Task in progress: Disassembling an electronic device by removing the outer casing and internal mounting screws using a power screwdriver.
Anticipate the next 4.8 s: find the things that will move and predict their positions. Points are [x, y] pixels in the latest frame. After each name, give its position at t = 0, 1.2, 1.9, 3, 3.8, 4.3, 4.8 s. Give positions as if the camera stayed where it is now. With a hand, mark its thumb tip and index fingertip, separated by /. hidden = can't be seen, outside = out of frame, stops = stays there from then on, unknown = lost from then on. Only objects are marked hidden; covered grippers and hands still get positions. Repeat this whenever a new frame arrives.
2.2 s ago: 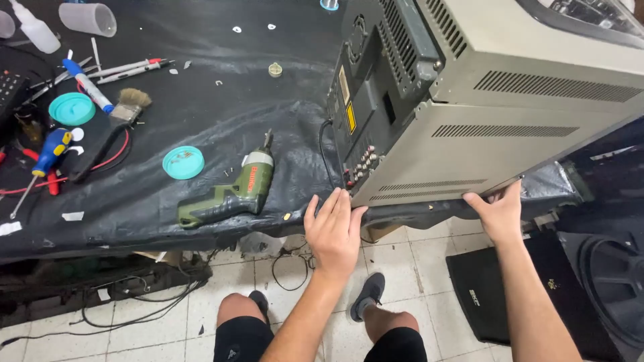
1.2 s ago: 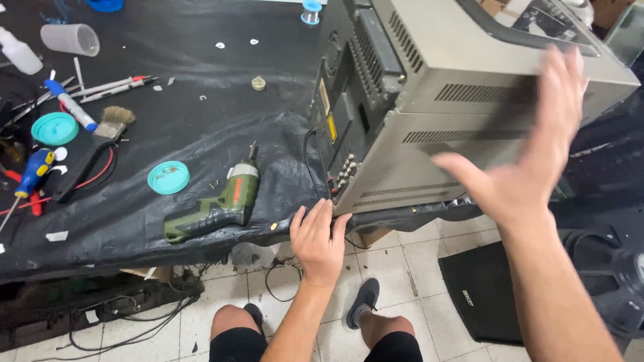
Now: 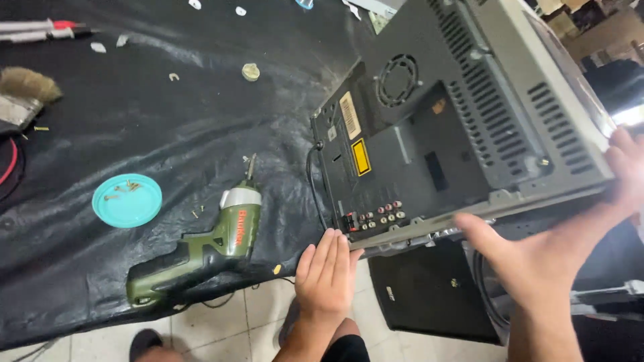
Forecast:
left hand: [362, 250]/[344, 239] [358, 244]/[343, 235] [371, 238]/[351, 237] [372, 239]/[353, 223] [430, 236]/[420, 203] [448, 230]/[441, 194] [447, 240]/[445, 194]
right hand: [458, 217]/[615, 148] [457, 205]/[619, 189] [536, 219]/[586, 206] [477, 230]/[493, 203] [443, 216]/[483, 199] [487, 200]/[611, 131] [464, 181]/[579, 126]

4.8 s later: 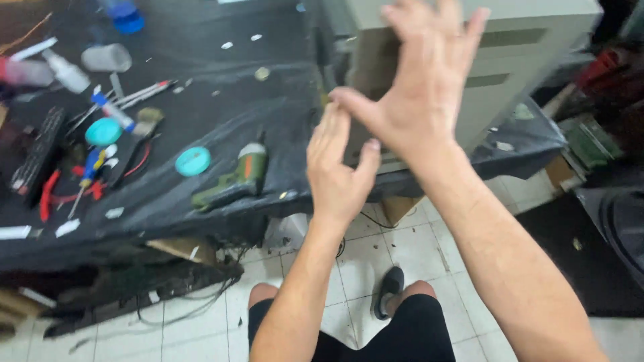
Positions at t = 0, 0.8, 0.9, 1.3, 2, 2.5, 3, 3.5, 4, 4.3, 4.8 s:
green cordless power screwdriver: [240, 179] [254, 173] [254, 170] [167, 169] [152, 190] [156, 202] [149, 210] [230, 193] [270, 176] [275, 178] [278, 181]
small metal screw: hidden hidden hidden hidden hidden [241, 206] [223, 213] [304, 180] [346, 181] [348, 178] [345, 176]
left hand: [370, 144]/[344, 106] [268, 185]/[240, 160] [266, 181]/[242, 158] [152, 170]/[174, 168] [147, 181]/[173, 200] [136, 215]/[150, 216] [123, 218]/[148, 224] [238, 187]/[248, 204] [279, 163]/[291, 188] [282, 164]/[293, 187] [284, 168]/[294, 189]
right hand: [330, 87]/[388, 11] [367, 120]/[415, 80] [379, 157]/[362, 120] [260, 181]/[270, 172] [233, 164]/[232, 168] [239, 207]/[244, 204] [228, 209]/[221, 213] [305, 182]/[298, 173] [337, 187]/[342, 178] [338, 184]/[342, 176] [333, 182]/[340, 176]

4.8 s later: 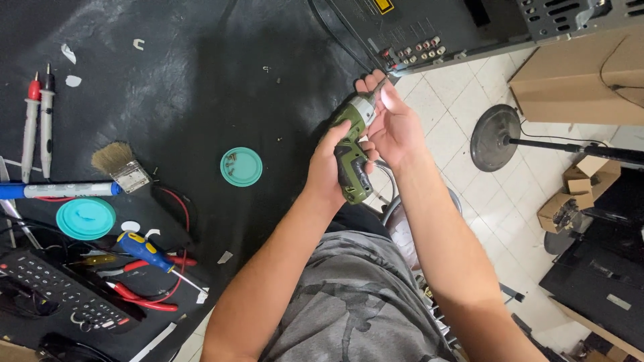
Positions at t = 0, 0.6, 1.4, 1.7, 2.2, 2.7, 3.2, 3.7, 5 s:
green cordless power screwdriver: [350, 139] [353, 137] [352, 139] [356, 141] [309, 214] [200, 317] [188, 317] [180, 313] [164, 293]
left hand: [350, 122]/[366, 133] [353, 120]/[369, 132] [343, 119]/[372, 136] [342, 126]/[365, 142] [311, 205]/[323, 206] [205, 329]/[222, 297] [195, 331]/[215, 300] [188, 324]/[210, 294] [166, 310]/[180, 274]
right hand: [383, 91]/[376, 73] [384, 90]/[378, 72] [394, 106]/[403, 78] [392, 102]/[403, 73] [359, 114]/[359, 113] [236, 168]/[235, 158] [251, 168]/[252, 173] [234, 165]/[243, 162] [234, 162]/[241, 162]

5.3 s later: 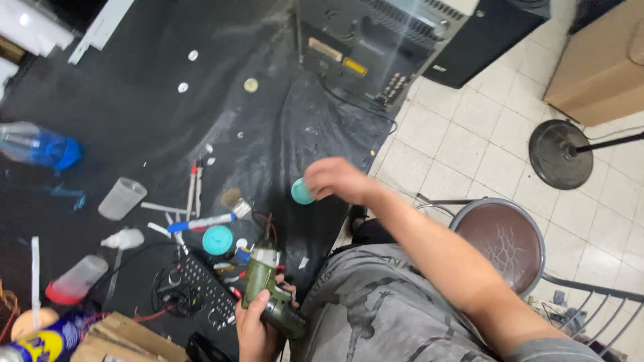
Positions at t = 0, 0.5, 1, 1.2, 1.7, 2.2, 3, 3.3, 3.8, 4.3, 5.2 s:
green cordless power screwdriver: [262, 282] [262, 273] [259, 273] [259, 274] [258, 274] [259, 273] [261, 275] [260, 276] [273, 261] [297, 249] [372, 183]
small metal screw: hidden hidden hidden hidden hidden hidden hidden hidden [313, 185] [331, 194] [400, 130]
left hand: [266, 291]/[273, 273] [269, 283]/[277, 265] [264, 283]/[271, 265] [265, 281]/[268, 264] [264, 283]/[269, 265] [265, 284]/[272, 264] [267, 285]/[275, 266] [266, 285]/[273, 268] [284, 276]/[290, 260] [306, 265]/[310, 250] [383, 191]/[380, 186]
right hand: [308, 184]/[306, 184] [302, 193]/[302, 192] [303, 191]/[303, 192] [310, 189]/[311, 188] [301, 188]/[300, 185] [305, 187]/[304, 185] [318, 185]/[320, 190] [319, 184]/[315, 188] [318, 181]/[322, 180] [338, 184]/[327, 172] [402, 127]/[410, 137]

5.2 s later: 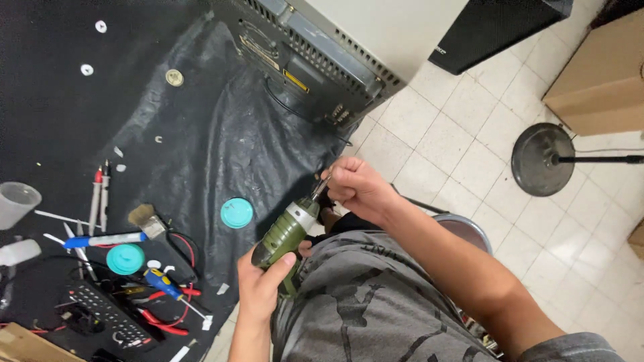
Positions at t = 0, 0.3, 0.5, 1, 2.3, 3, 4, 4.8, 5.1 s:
green cordless power screwdriver: [286, 237] [315, 227] [316, 230] [296, 227] [335, 182] [343, 179] [337, 197] [326, 202] [315, 206]
small metal screw: [330, 175] [352, 158] [368, 157] [345, 157] [384, 103] [384, 103] [370, 127] [366, 133] [355, 133]
left hand: [293, 253]/[298, 237] [315, 243]/[299, 209] [319, 255]/[304, 217] [299, 248]/[310, 235] [329, 208]/[311, 166] [329, 211]/[317, 165] [323, 228]/[311, 185] [320, 229]/[296, 187] [303, 230]/[287, 194]
right hand: [333, 173]/[342, 184] [359, 154]/[346, 163] [373, 151]/[371, 155] [352, 159]/[342, 150] [383, 124]/[367, 104] [384, 120]/[369, 105] [378, 134]/[354, 137] [372, 133]/[346, 143] [360, 135]/[337, 149]

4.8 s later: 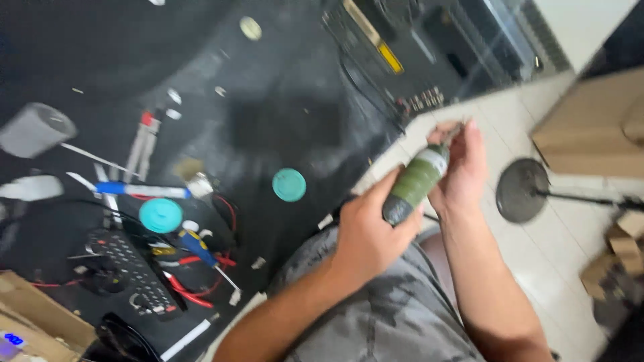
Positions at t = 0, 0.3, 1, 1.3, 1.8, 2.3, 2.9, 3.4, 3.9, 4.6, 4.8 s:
green cordless power screwdriver: [417, 183] [407, 186] [391, 188] [369, 193] [292, 210] [286, 215] [293, 218] [292, 224] [290, 231] stops
left hand: [423, 206]/[404, 161] [407, 205]/[395, 167] [390, 220]/[381, 176] [371, 226]/[360, 178] [319, 232]/[272, 197] [309, 236]/[277, 216] [319, 235]/[287, 213] [311, 265]/[269, 252] outside/[231, 357] [319, 257]/[320, 262] [320, 238]/[316, 244]
right hand: [474, 123]/[439, 130] [459, 123]/[428, 134] [438, 119]/[424, 122] [417, 109]/[407, 113] [336, 124]/[332, 128] [313, 122]/[304, 122] unknown

